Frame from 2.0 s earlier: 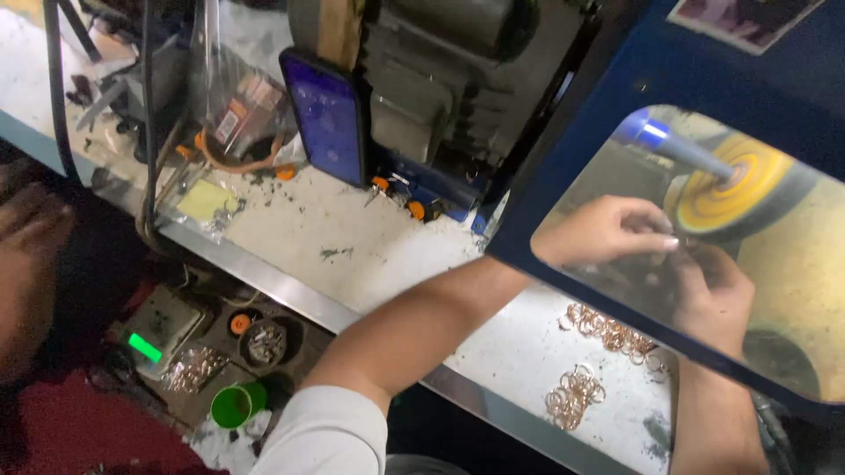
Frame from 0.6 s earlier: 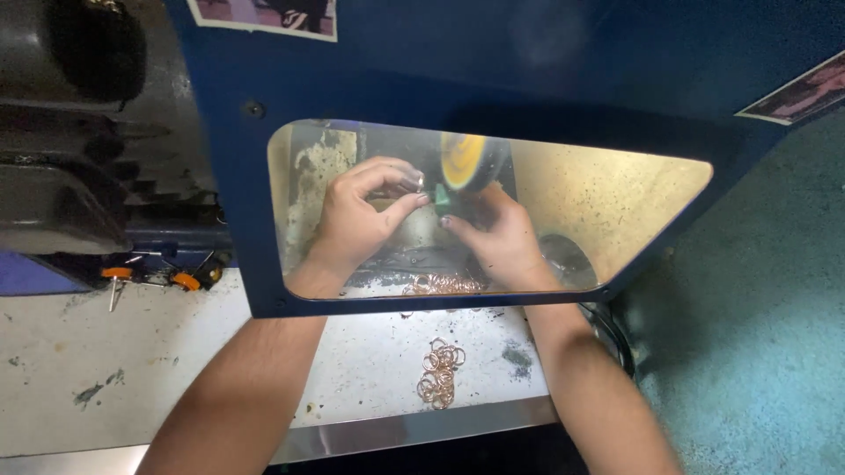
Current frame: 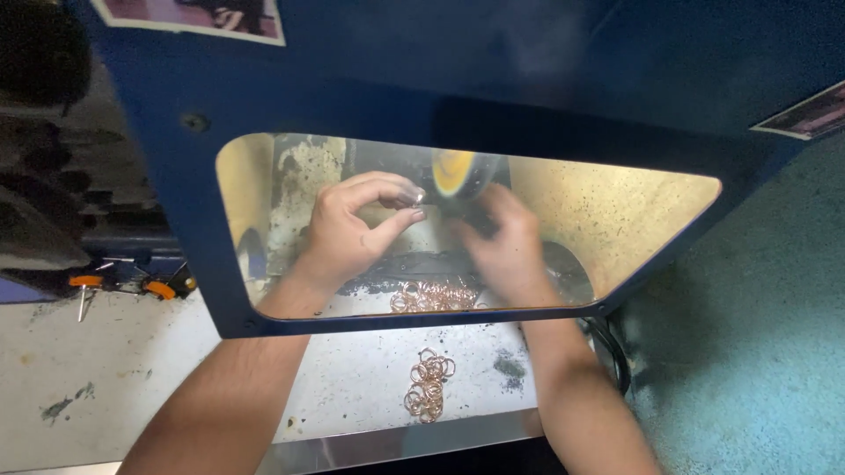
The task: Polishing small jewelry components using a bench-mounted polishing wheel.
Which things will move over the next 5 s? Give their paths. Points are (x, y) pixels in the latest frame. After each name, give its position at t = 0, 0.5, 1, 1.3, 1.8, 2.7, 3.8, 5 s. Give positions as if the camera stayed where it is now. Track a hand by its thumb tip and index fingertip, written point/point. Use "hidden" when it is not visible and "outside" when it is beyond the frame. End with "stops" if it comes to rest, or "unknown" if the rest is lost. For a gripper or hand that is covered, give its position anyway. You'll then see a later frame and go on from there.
small metal ring: (417, 197) (445, 232) (458, 238) (462, 244) (460, 233) (459, 240) (441, 204) (443, 212)
left hand: (423, 211)/(420, 205) (440, 233)/(441, 235) (453, 244)/(450, 242) (462, 252)/(457, 248) (453, 235)/(455, 234) (450, 236)/(449, 237) (439, 203)/(440, 199) (442, 210)/(438, 207)
right hand: (448, 218)/(455, 190) (452, 232)/(448, 221) (463, 235)/(460, 230) (462, 243)/(462, 239) (462, 229)/(460, 227) (462, 236)/(463, 231) (446, 201)/(440, 213) (446, 214)/(435, 219)

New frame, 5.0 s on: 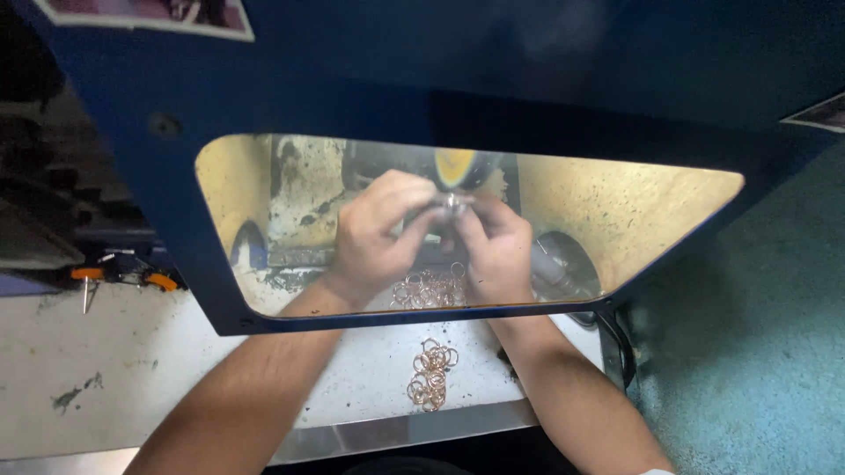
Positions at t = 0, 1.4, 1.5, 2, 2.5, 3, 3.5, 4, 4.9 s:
small metal ring: (450, 203) (432, 183) (432, 182) (433, 189) (434, 182) (438, 187) (440, 189) (438, 199) (442, 184)
left hand: (449, 203)/(445, 199) (442, 192)/(436, 188) (439, 191)/(431, 188) (436, 196)/(429, 195) (446, 194)/(435, 191) (451, 197)/(443, 197) (447, 195)/(441, 193) (452, 213)/(438, 214) (455, 192)/(454, 188)
right hand: (453, 205)/(442, 209) (449, 190)/(438, 182) (445, 187)/(433, 177) (441, 198)/(431, 191) (446, 185)/(430, 185) (446, 192)/(437, 189) (448, 200)/(439, 193) (446, 212)/(444, 201) (439, 188)/(434, 184)

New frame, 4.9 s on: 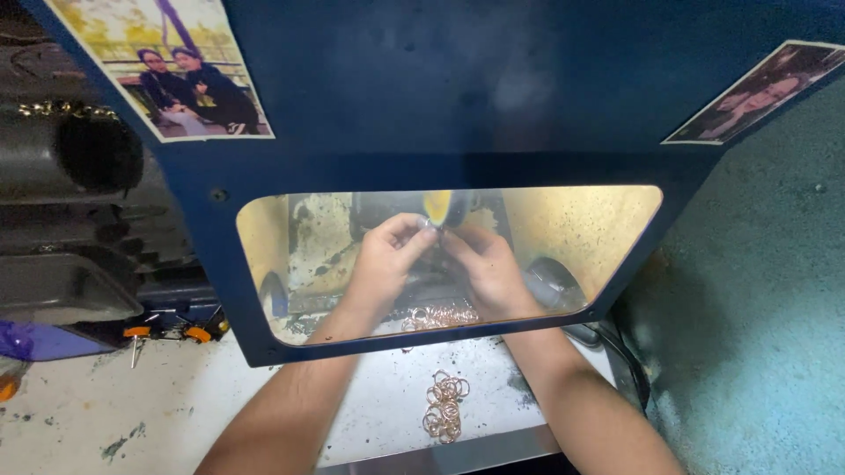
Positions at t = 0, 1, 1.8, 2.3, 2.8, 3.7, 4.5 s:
small metal ring: (433, 226) (440, 234) (435, 230) (437, 232) (441, 237) (443, 251) (451, 233)
left hand: (444, 230)/(443, 228) (440, 243)/(437, 239) (441, 234)/(440, 230) (437, 236)/(432, 237) (443, 244)/(436, 238) (438, 249)/(437, 240) (448, 241)/(452, 236)
right hand: (430, 229)/(428, 227) (447, 236)/(445, 231) (438, 227)/(427, 230) (441, 238)/(438, 231) (446, 236)/(444, 233) (446, 259)/(449, 252) (456, 236)/(454, 230)

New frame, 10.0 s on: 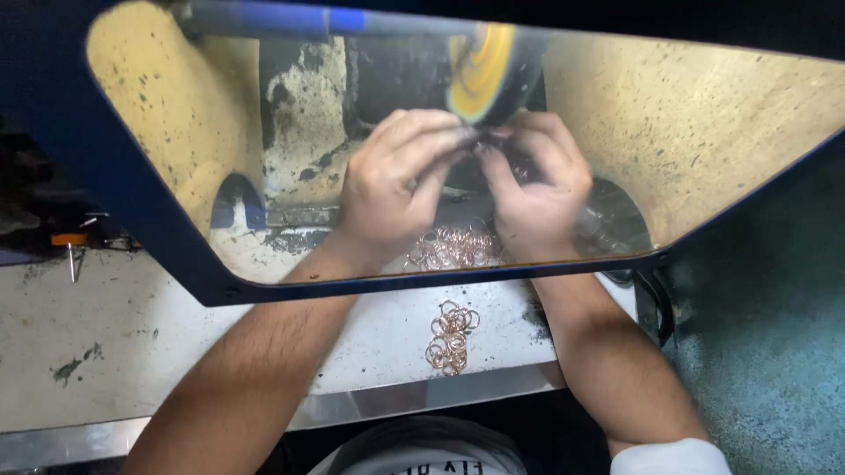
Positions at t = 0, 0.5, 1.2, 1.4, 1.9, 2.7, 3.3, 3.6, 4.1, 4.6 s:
small metal ring: (481, 137) (476, 137) (480, 139) (475, 139) (476, 135) (488, 140) (469, 133) (460, 162) hidden hidden
left hand: (455, 149)/(472, 131) (460, 144)/(471, 141) (461, 148)/(472, 146) (462, 143)/(468, 146) (461, 144)/(468, 143) (464, 151)/(473, 150) (459, 132)/(462, 127) (452, 165)/(443, 145) (433, 132)/(428, 133) (438, 137)/(432, 134)
right hand: (482, 140)/(490, 133) (480, 137)/(484, 133) (485, 141)/(490, 137) (479, 144)/(482, 137) (482, 137)/(487, 135) (493, 146)/(494, 141) (473, 138)/(466, 135) (458, 160)/(461, 156) (438, 236)/(427, 229) (412, 285)/(397, 246)

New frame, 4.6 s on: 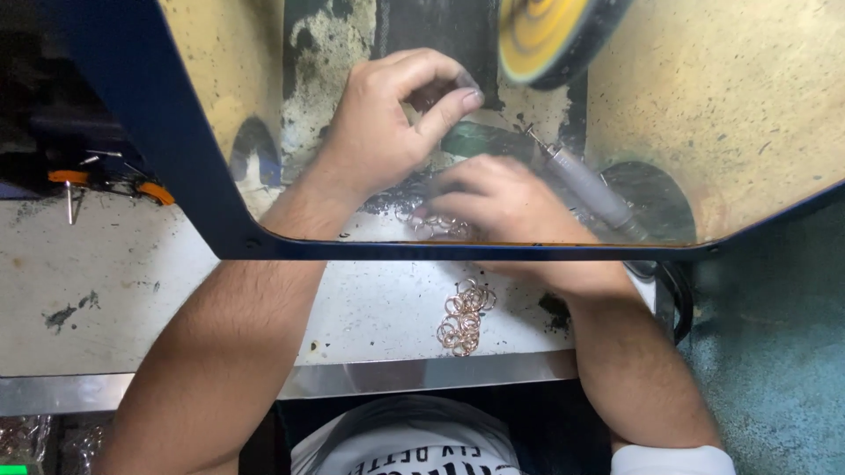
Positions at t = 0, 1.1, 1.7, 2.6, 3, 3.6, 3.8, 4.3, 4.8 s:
small metal ring: hidden (432, 283) (509, 143) (509, 142) (507, 139) (503, 143) stops
left hand: (480, 96)/(473, 92) (478, 89)/(471, 94) (501, 153)/(504, 137) (500, 150)/(502, 134) (500, 144)/(500, 131) (502, 142)/(496, 132) (503, 156)/(499, 131) (500, 149)/(502, 132) (496, 149)/(499, 127)
right hand: (433, 257)/(418, 214) (434, 283)/(438, 271) (507, 140)/(510, 126) (512, 144)/(515, 130) (521, 139)/(523, 126) (507, 146)/(508, 133) (510, 148)/(512, 138) (517, 140)/(523, 130) (510, 145)/(516, 137)

